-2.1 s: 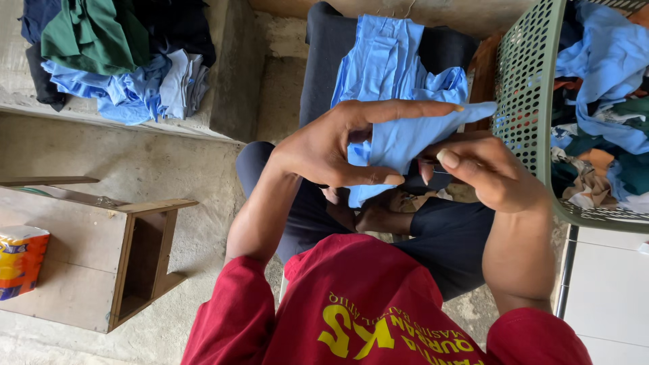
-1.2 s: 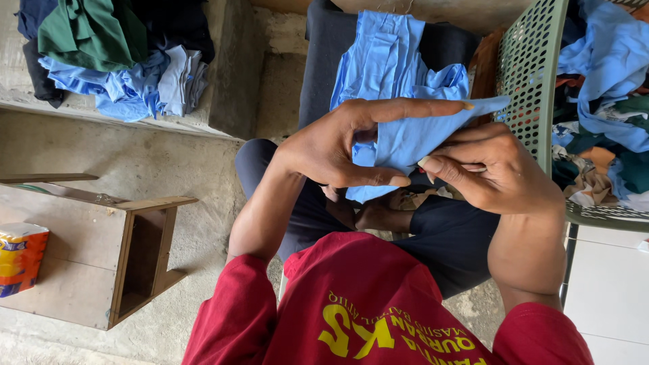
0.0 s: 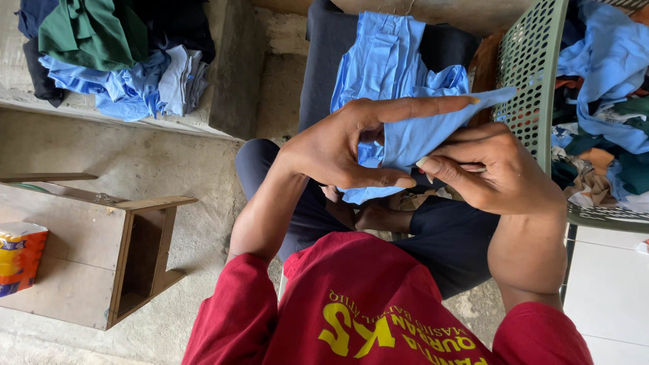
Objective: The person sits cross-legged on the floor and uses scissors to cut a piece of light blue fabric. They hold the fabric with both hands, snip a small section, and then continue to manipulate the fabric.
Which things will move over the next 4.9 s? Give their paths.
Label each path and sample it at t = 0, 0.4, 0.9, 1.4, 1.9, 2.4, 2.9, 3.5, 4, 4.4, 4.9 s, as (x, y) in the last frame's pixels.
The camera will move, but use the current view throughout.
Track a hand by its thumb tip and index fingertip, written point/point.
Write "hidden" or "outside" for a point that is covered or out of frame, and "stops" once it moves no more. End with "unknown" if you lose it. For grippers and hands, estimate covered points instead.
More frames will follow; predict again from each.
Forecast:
long light blue fabric piece: (385, 167) (385, 168) (388, 167) (387, 167) (383, 172) (381, 176) (386, 178) (392, 176) (391, 186) stops
tapered light blue fabric piece: (430, 128) (431, 127) (431, 127) (432, 125) (429, 125) (424, 122) (422, 123) (419, 120) (423, 128) stops
small metal thread snips: (461, 165) (461, 165) (462, 164) (458, 163) (456, 163) (452, 160) (444, 164) (429, 162) (421, 163) (411, 167) (409, 167)
left hand: (419, 183)/(456, 107) (418, 185)/(457, 105) (420, 184)/(459, 104) (424, 181)/(462, 100) (421, 180)/(459, 96) (419, 182)/(454, 91) (406, 179)/(449, 96) (402, 144)/(441, 97) (402, 174)/(455, 99) (405, 178)/(455, 99) (408, 178)/(459, 95)
right hand: (425, 166)/(421, 169) (426, 168)/(424, 172) (428, 168)/(424, 171) (420, 165)/(440, 185) (425, 163)/(440, 183) (423, 162)/(440, 180) (409, 194)/(458, 184) (445, 164)/(420, 159) (429, 168)/(466, 187) (416, 168)/(462, 187) (412, 169)/(450, 189)

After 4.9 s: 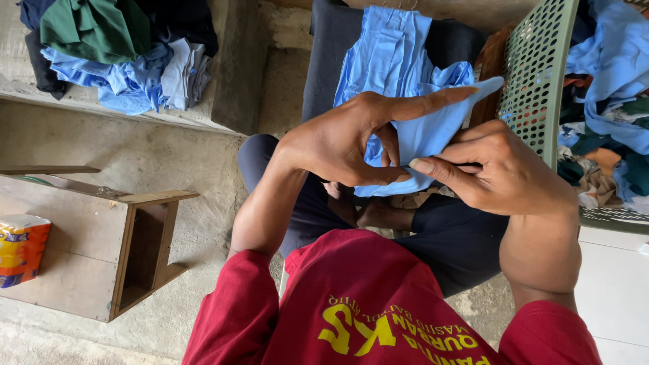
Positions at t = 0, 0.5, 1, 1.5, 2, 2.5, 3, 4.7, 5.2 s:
long light blue fabric piece: (393, 185) (385, 186) (381, 179) (380, 169) (371, 154) (375, 149) (383, 142) (425, 42) (417, 14)
tapered light blue fabric piece: (431, 127) (434, 123) (445, 106) (506, 44) hidden hidden hidden hidden hidden
small metal thread snips: (414, 166) (453, 159) (500, 88) (469, 85) (449, 83) (436, 132) (462, 136) hidden hidden
left hand: (413, 178)/(468, 95) (408, 177)/(464, 93) (404, 178)/(455, 94) (380, 156)/(420, 96) (386, 123)/(450, 73) (380, 112)/(453, 77) (405, 129)/(412, 109) outside outside
right hand: (417, 169)/(455, 190) (427, 173)/(420, 179) (469, 100)/(454, 59) outside/(593, 4) (436, 103)/(435, 90) (389, 137)/(401, 140) (421, 117)/(428, 114) outside/(613, 28) unknown

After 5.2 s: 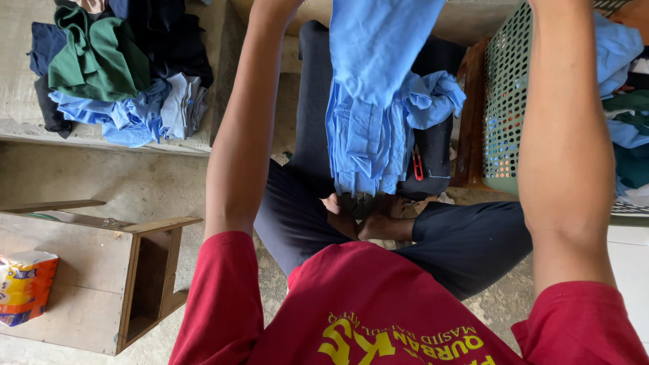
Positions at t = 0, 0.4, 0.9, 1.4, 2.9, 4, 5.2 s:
long light blue fabric piece: (380, 43) (366, 1) (391, 85) (393, 94) (386, 102) stops
tapered light blue fabric piece: hidden hidden hidden hidden (445, 80) (444, 107) (407, 121)
small metal thread snips: hidden hidden hidden hidden (529, 45) hidden (496, 122)
left hand: (333, 1)/outside (341, 17)/(337, 34) (347, 167)/(350, 162) (361, 168)/(355, 163) (430, 116)/(432, 48) (409, 112)/(420, 91) (395, 98)/(387, 109)

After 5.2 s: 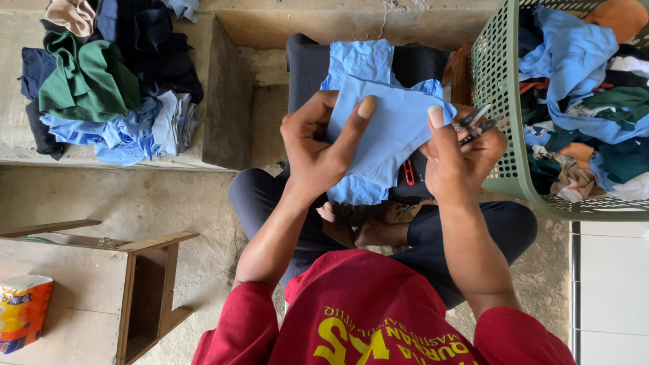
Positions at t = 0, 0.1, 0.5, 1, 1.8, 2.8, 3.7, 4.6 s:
tapered light blue fabric piece: (385, 127) (383, 129) (384, 139) (388, 136) (357, 117) (371, 185) (359, 176) (350, 158)
small metal thread snips: (475, 124) (476, 126) (479, 134) (484, 134) (478, 122) (416, 165) (418, 150) (424, 153)
left hand: (368, 105)/(361, 116) (362, 111)/(356, 119) (352, 124)/(347, 122) (347, 138)/(340, 130) (349, 119)/(339, 115) (355, 150)/(368, 163) (361, 138)/(357, 132) (321, 118)/(321, 111)
right hand: (432, 120)/(432, 113) (437, 122)/(432, 116) (432, 131)/(432, 119) (439, 137)/(437, 120) (442, 109)/(441, 105) (383, 171)/(411, 186) (377, 160)/(385, 164) (383, 160)/(392, 167)

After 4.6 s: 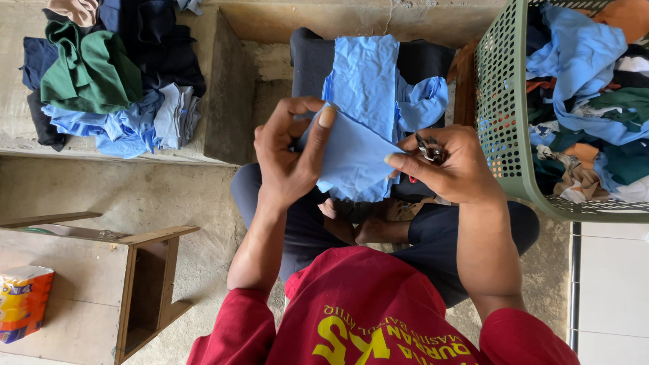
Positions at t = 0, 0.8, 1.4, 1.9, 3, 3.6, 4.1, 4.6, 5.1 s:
tapered light blue fabric piece: (355, 154) (360, 146) (357, 152) (363, 155) (371, 168) (368, 172) (382, 168) (383, 155) (406, 129)
small metal thread snips: (430, 150) (407, 131) (425, 141) (432, 145) (449, 158) (454, 159) (472, 157) (480, 152) (434, 129)
left hand: (328, 113)/(328, 105) (364, 161)/(370, 142) (379, 157)/(376, 144) (394, 159)/(376, 161) (398, 167)/(391, 161) (392, 164)/(385, 170) (365, 148)/(363, 165) (375, 140)/(371, 130) (406, 184)/(409, 171)
right hand: (388, 156)/(398, 164) (378, 137)/(378, 138) (392, 145)/(389, 149) (398, 147)/(394, 152) (402, 168)/(400, 152) (403, 160)/(406, 163) (428, 161)/(429, 164) (436, 144)/(438, 150) (407, 129)/(407, 156)

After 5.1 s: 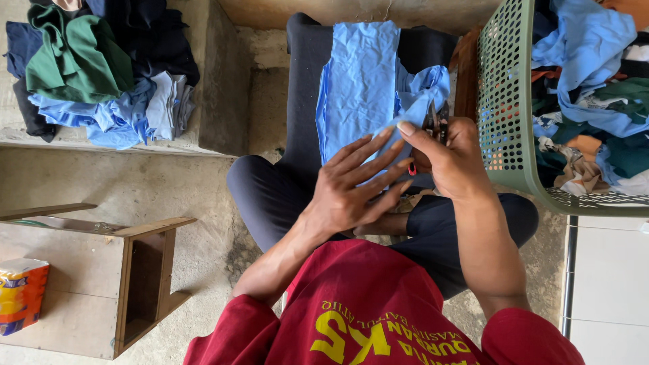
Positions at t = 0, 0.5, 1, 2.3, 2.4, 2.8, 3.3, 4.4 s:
tapered light blue fabric piece: (408, 124) (390, 179) (388, 170) (391, 159) (389, 156) (370, 157) stops
small metal thread snips: (437, 124) (423, 167) (438, 161) (445, 132) (447, 131) (461, 142) (464, 152) (462, 158)
left hand: (408, 182)/(411, 169) (385, 178)/(384, 170) (383, 139)/(383, 133) (399, 165)/(400, 156) (406, 162)/(401, 155) (391, 156)/(380, 160) (401, 156)/(377, 174) (408, 161)/(377, 176)
right hand: (408, 124)/(409, 151) (387, 176)/(427, 191) (402, 167)/(446, 184) (403, 133)/(400, 137) (405, 129)/(402, 135) (414, 149)/(415, 141) (412, 151)/(409, 150) (417, 148)/(420, 159)

